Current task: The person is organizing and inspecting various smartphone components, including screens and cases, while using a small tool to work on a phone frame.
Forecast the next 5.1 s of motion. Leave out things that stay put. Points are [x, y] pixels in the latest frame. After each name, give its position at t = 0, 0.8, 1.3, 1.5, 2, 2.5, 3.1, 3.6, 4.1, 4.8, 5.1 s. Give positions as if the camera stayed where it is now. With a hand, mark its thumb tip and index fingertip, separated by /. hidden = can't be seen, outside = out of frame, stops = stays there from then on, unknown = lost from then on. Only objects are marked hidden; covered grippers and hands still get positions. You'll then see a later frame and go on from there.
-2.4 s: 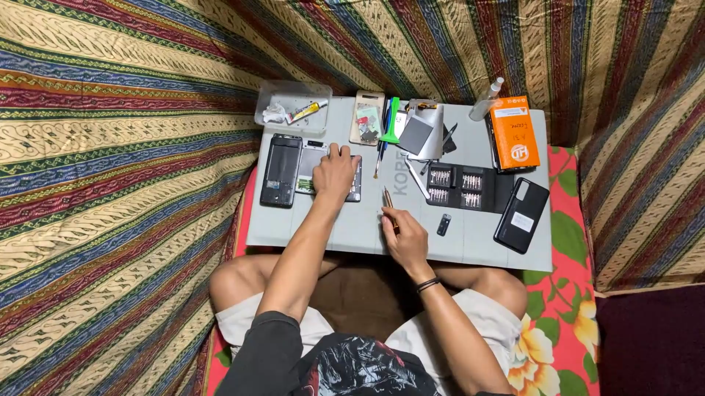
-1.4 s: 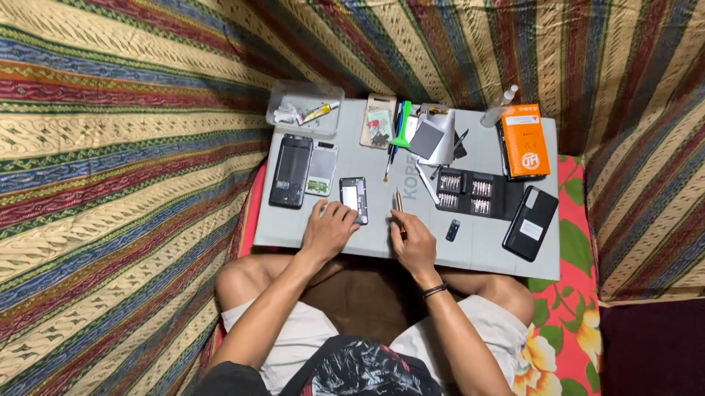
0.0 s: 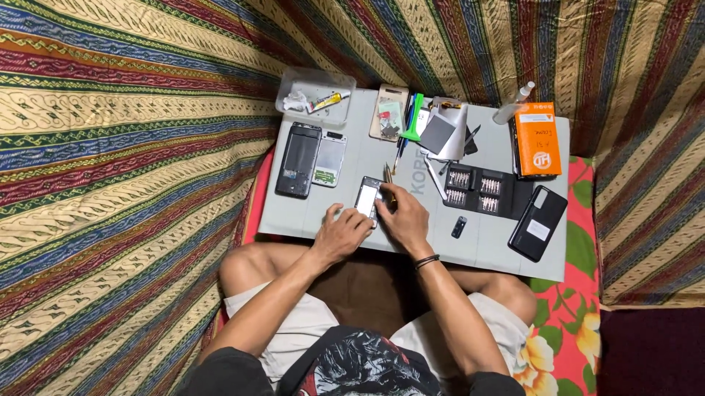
black phone frame with shiny centre panel: [368, 201] [365, 195] [355, 186] [356, 188] [361, 190] [347, 169] [332, 157] [329, 153] [328, 153] [325, 158] [325, 158]
left hand: [371, 228]/[369, 221] [366, 221]/[354, 184] [355, 210]/[344, 176] [352, 214]/[342, 179] [362, 213]/[346, 178] [351, 192]/[333, 163] [340, 177]/[326, 163] [338, 170]/[326, 162] [341, 172]/[330, 157] [304, 183]/[279, 164] [309, 190]/[280, 162]

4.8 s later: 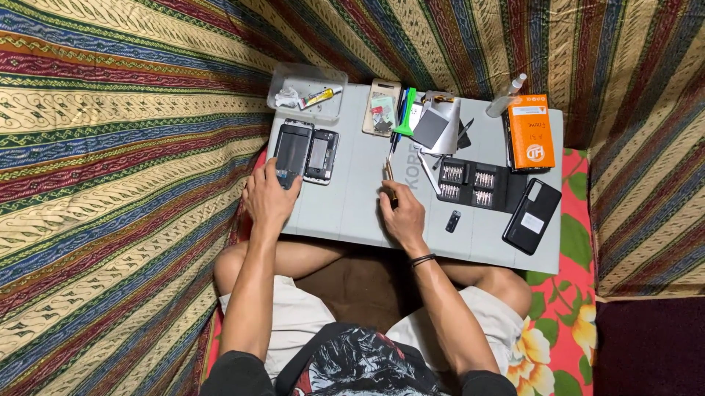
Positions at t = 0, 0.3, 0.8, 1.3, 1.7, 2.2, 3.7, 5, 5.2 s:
black phone screen assembly: [291, 157] [291, 157] [290, 157] [284, 155] [299, 147] [362, 164] [374, 148] [328, 162] [336, 164]
small gold screwdriver: [390, 181] [390, 181] [391, 181] [392, 182] [391, 182] [393, 183] hidden [405, 168] [400, 168]
left hand: [300, 179]/[275, 160] [306, 186]/[276, 158] [299, 184]/[269, 156] [292, 180]/[264, 154] [302, 177]/[281, 147] [333, 198]/[362, 170] [334, 158]/[394, 154] [298, 175]/[343, 166] [307, 178]/[352, 171]

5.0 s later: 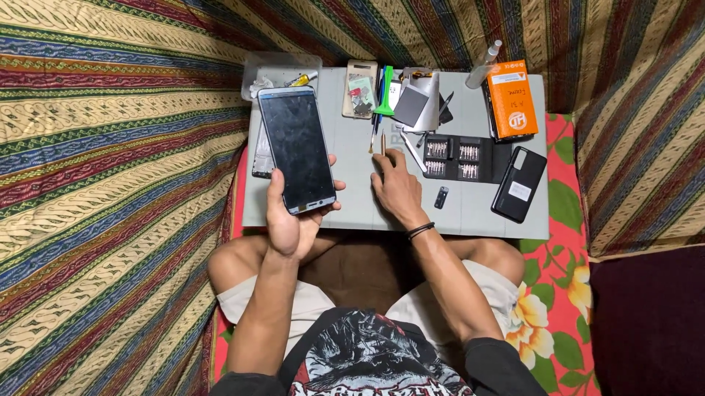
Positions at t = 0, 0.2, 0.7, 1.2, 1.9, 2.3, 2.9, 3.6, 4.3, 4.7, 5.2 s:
black phone screen assembly: [297, 151] [306, 151] [333, 158] [312, 158] [312, 162] [313, 159] [319, 161] [329, 162] [337, 164] [322, 145] [311, 139]
flat metal pry tool with green lettering: hidden hidden hidden hidden hidden hidden hidden hidden [442, 142] [423, 173] hidden
dark grey rectangular plate: [410, 107] [410, 107] [410, 107] [408, 98] [416, 91] [417, 88] [404, 95] stops
left hand: [269, 167]/[317, 153] [280, 170]/[327, 157] [342, 194]/[340, 163] [323, 191]/[318, 164] [322, 191]/[319, 170] [322, 187]/[320, 167] [327, 190]/[326, 170] [335, 195]/[336, 170] [334, 178]/[341, 168] [323, 161]/[323, 146] [326, 160]/[319, 139]
right hand: [375, 175]/[376, 158] [373, 175]/[372, 158] [407, 161]/[407, 154] [406, 115]/[415, 91] [420, 109]/[424, 74] [424, 104]/[422, 81] [397, 121]/[402, 98] [402, 109]/[405, 98] [462, 151]/[460, 143] [442, 165]/[434, 166] [393, 194]/[393, 189]

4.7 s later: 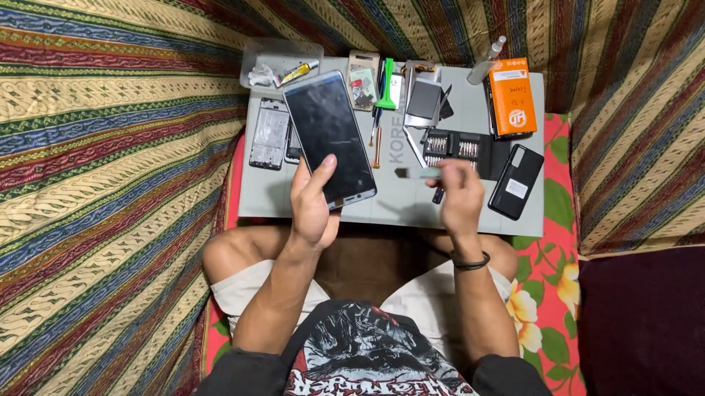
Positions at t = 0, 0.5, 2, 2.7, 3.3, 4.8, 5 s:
black phone screen assembly: [331, 141] [321, 134] [324, 131] [333, 135] [345, 142] [382, 215] [383, 217]
flat metal pry tool with green lettering: [427, 173] hidden [434, 198] [435, 210] [432, 218] [498, 206] [501, 211]
left hand: [330, 157]/[330, 142] [335, 156]/[328, 135] [350, 155]/[332, 128] [353, 164]/[340, 137] [368, 171]/[355, 143] [390, 228]/[379, 171] [392, 232]/[382, 174]
right hand: [447, 166]/[439, 167] [396, 193]/[395, 188] [419, 186]/[412, 177] [416, 195]/[412, 187] [404, 193]/[401, 186] [455, 191]/[466, 182] [458, 195]/[463, 185]

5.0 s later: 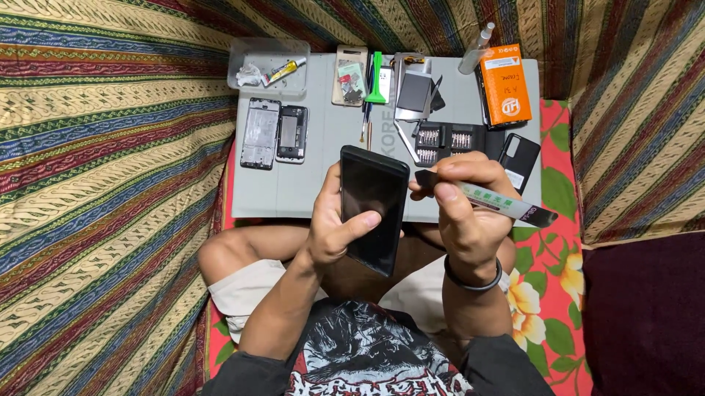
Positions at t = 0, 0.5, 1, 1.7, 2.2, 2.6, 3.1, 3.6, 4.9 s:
flat metal pry tool with green lettering: [487, 198] [493, 198] [494, 200] [492, 203] [476, 199] [467, 209] [483, 211] [471, 208] [484, 183]
left hand: [380, 225]/[367, 166] [383, 226]/[359, 162] [383, 230]/[358, 160] [380, 228]/[353, 162] [378, 215]/[349, 156] [370, 218]/[355, 159] [366, 225]/[358, 160] [361, 227]/[356, 161] [364, 233]/[367, 167]
right hand: [443, 184]/[448, 174] [454, 185]/[456, 177] [452, 192]/[454, 185] [446, 189]/[449, 185] [419, 175]/[430, 171] [414, 181]/[420, 185] [421, 188]/[427, 189] [418, 190]/[417, 187] [423, 184]/[420, 182]

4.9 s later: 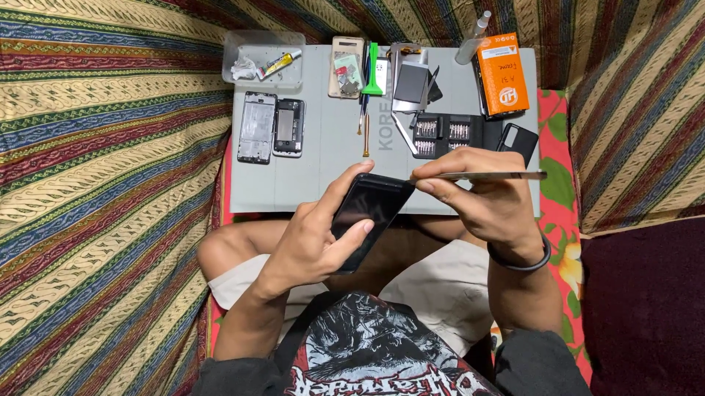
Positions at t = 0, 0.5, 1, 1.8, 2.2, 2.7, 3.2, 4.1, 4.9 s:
black phone screen assembly: [366, 220] [368, 221] [366, 220] [369, 221] [371, 222] [372, 222] [372, 224] [373, 233] [372, 156]
flat metal pry tool with green lettering: [480, 176] [485, 190] [460, 226] [487, 196] [486, 174] [476, 165] [467, 161] [448, 158] [467, 145]
left hand: [361, 230]/[362, 162] [364, 225]/[365, 156] [365, 227]/[365, 158] [370, 228]/[375, 166] [374, 229]/[382, 167] [379, 229]/[387, 164] [380, 230]/[388, 160] [386, 239]/[386, 152] [345, 121]/[297, 70]
right hand: [419, 178]/[416, 176] [420, 185]/[419, 180] [410, 197]/[411, 189] [419, 191]/[420, 185] [422, 190]/[420, 185] [420, 190]/[418, 184] [426, 188]/[421, 171] [407, 186]/[399, 180] [419, 146]/[420, 136]

